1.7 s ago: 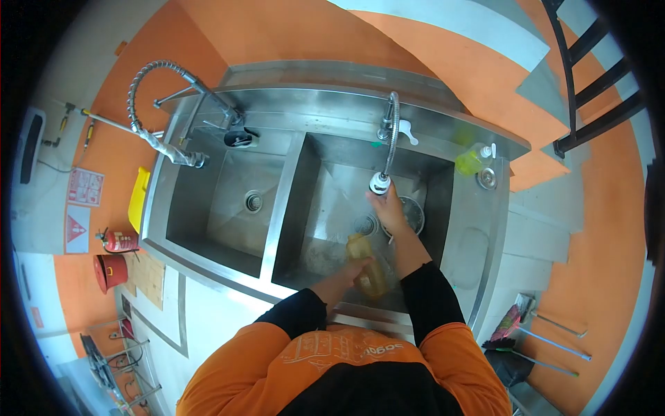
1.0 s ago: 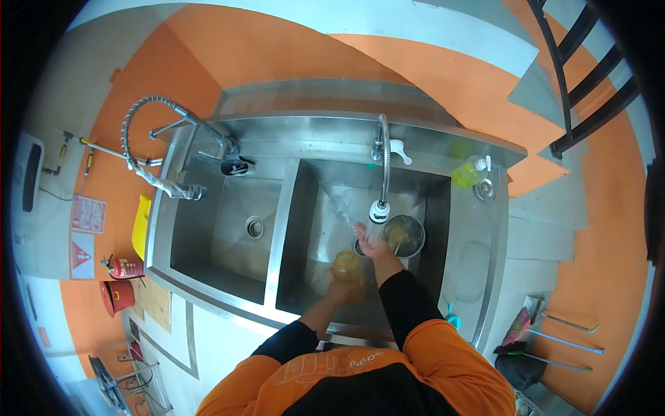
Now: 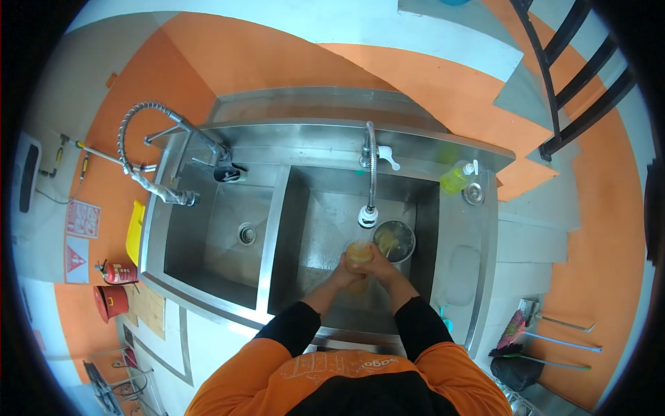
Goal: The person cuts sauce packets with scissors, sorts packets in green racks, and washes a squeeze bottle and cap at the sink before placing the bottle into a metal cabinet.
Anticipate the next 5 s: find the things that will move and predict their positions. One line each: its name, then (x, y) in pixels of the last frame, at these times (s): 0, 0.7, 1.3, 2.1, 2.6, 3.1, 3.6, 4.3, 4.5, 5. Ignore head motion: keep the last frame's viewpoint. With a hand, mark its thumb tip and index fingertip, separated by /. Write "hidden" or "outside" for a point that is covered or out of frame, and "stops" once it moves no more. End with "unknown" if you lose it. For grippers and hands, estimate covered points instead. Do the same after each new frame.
translucent yellowish squeeze bottle: (357, 265) (362, 256) (360, 262) (367, 276) (361, 271) (361, 262) (364, 256) (365, 262) (368, 262) (362, 258)
left hand: (368, 274)/(352, 252) (365, 268)/(353, 243) (369, 281)/(349, 256) (343, 258)/(350, 273) (348, 258)/(351, 250) (361, 276)/(354, 250) (370, 266)/(359, 243) (372, 271)/(366, 243) (374, 270)/(369, 244) (370, 267)/(358, 241)
right hand: (353, 267)/(360, 243) (352, 256)/(369, 233) (352, 249)/(365, 234) (366, 252)/(354, 263) (353, 265)/(368, 245) (352, 258)/(375, 238) (354, 257)/(371, 232) (356, 261)/(368, 235) (356, 258)/(368, 235) (350, 257)/(370, 233)

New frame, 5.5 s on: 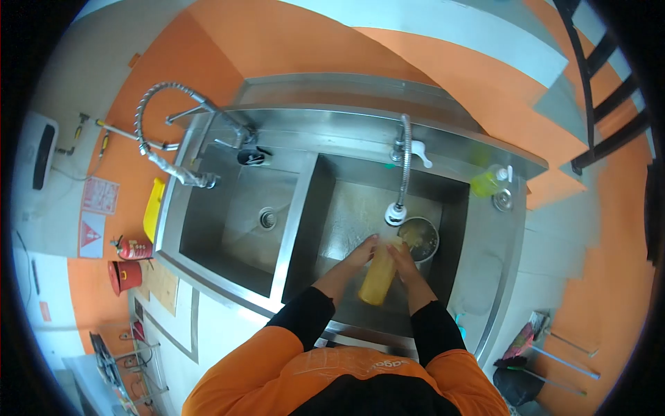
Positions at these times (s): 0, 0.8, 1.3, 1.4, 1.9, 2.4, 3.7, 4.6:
translucent yellowish squeeze bottle: (380, 271) (410, 276) (381, 259) (382, 254) (386, 247) (389, 238) (388, 238) (390, 250)
left hand: (377, 237)/(383, 237) (389, 239)/(393, 232) (372, 251)/(371, 238) (373, 256)/(372, 239) (393, 259)/(378, 232) (397, 244)/(381, 224) (398, 244)/(383, 222) (397, 246)/(386, 230)
right hand: (387, 245)/(389, 239) (417, 249)/(394, 257) (378, 252)/(395, 234) (374, 252)/(393, 231) (374, 250)/(395, 228) (376, 241)/(400, 217) (391, 235)/(399, 214) (452, 229)/(437, 226)

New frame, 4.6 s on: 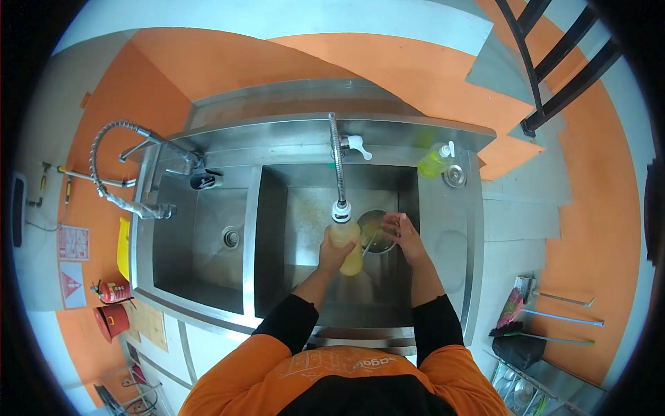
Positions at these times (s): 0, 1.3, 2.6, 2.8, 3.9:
translucent yellowish squeeze bottle: (347, 246) (419, 231) (436, 197) stops
left hand: (353, 241)/(339, 228) (434, 220)/(422, 202) (454, 183)/(438, 168) stops
right hand: (402, 214)/(388, 215) (451, 123)/(452, 131) (436, 119)/(436, 131) (435, 123)/(439, 136) (438, 118)/(441, 125)

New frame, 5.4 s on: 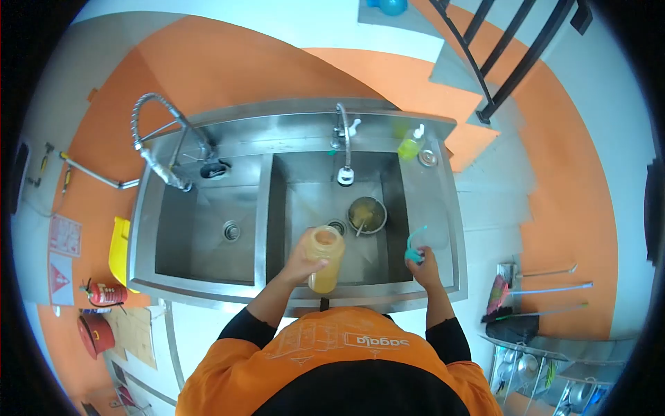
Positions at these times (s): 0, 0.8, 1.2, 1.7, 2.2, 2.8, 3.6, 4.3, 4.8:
translucent yellowish squeeze bottle: (324, 260) (301, 294) (301, 293) (303, 288) (306, 288) (326, 268) (349, 233) (354, 241) (355, 242)
teal bottle cap with tether: (414, 255) (310, 269) (302, 272) (303, 259) (307, 253) (341, 232) hidden hidden hidden
left hand: (328, 261)/(325, 232) (316, 290)/(311, 263) (318, 287)/(309, 261) (319, 279)/(298, 258) (322, 271)/(298, 254) (280, 275)/(291, 265) (272, 279)/(276, 272) (275, 274)/(279, 271) (277, 280)/(281, 277)
right hand: (409, 261)/(419, 248) (317, 275)/(307, 257) (302, 280)/(303, 258) (297, 265)/(312, 250) (296, 271)/(316, 238) (337, 237)/(343, 222) (373, 213)/(360, 211) (365, 202)/(353, 202) (366, 210)/(353, 212)

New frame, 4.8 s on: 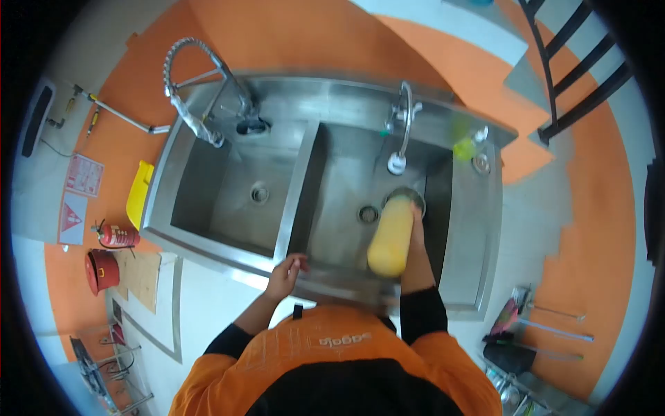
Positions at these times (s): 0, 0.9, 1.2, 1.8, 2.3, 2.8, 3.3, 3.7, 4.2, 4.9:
translucent yellowish squeeze bottle: (392, 237) (396, 237) (401, 238) (396, 231) (385, 240) (382, 246) (372, 238) (364, 231) (364, 236) (352, 256)
teal bottle cap with tether: hidden hidden (430, 206) hidden hidden (391, 202) (392, 193) (385, 182) (384, 193) (381, 215)
left hand: (299, 262)/(305, 259) (310, 267)/(315, 265) (311, 267)/(317, 266) (319, 262)/(326, 260) (335, 241)/(346, 241) (343, 226)/(359, 230) (351, 224)/(373, 234) (361, 230)/(369, 227) (374, 244)/(367, 221) (337, 241)/(368, 260)
right hand: (412, 206)/(397, 205) (422, 208)/(410, 208) (436, 209)/(424, 203) (427, 213)/(413, 207) (412, 207)/(406, 203) (402, 200)/(392, 193) (394, 196)/(392, 184) (378, 192)/(385, 168) (383, 194)/(390, 178) (382, 223)/(375, 211)

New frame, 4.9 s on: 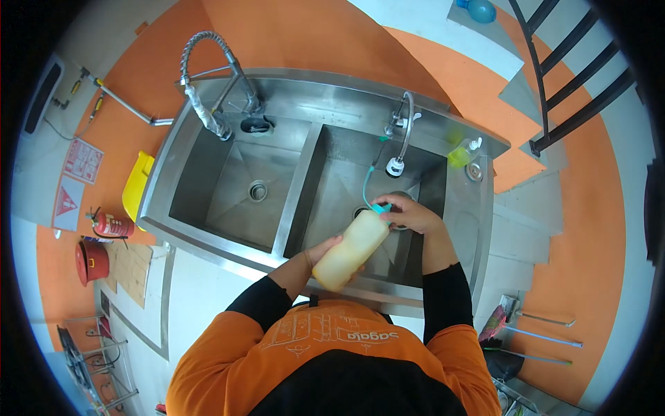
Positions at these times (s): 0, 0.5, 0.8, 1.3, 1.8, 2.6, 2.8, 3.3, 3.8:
translucent yellowish squeeze bottle: (351, 250) (350, 249) (347, 252) (344, 246) (351, 238) (343, 224) (342, 220) (342, 228) (336, 231)
teal bottle cap with tether: (380, 211) (385, 216) (383, 219) (394, 220) (401, 223) (416, 130) (413, 131) (378, 205) (373, 208)
left hand: (338, 234)/(366, 254) (340, 229)/(367, 257) (337, 231)/(364, 258) (333, 229)/(358, 240) (339, 221)/(363, 230) (351, 239)/(335, 217) (351, 235)/(333, 213) (350, 242)/(333, 221) (346, 245)/(327, 223)
right hand: (381, 218)/(375, 208) (391, 207)/(383, 203) (382, 227)/(373, 217) (395, 221)/(390, 213) (403, 232)/(402, 216) (420, 118)/(416, 118) (417, 119)/(415, 120) (385, 196)/(377, 194) (380, 198)/(371, 196)

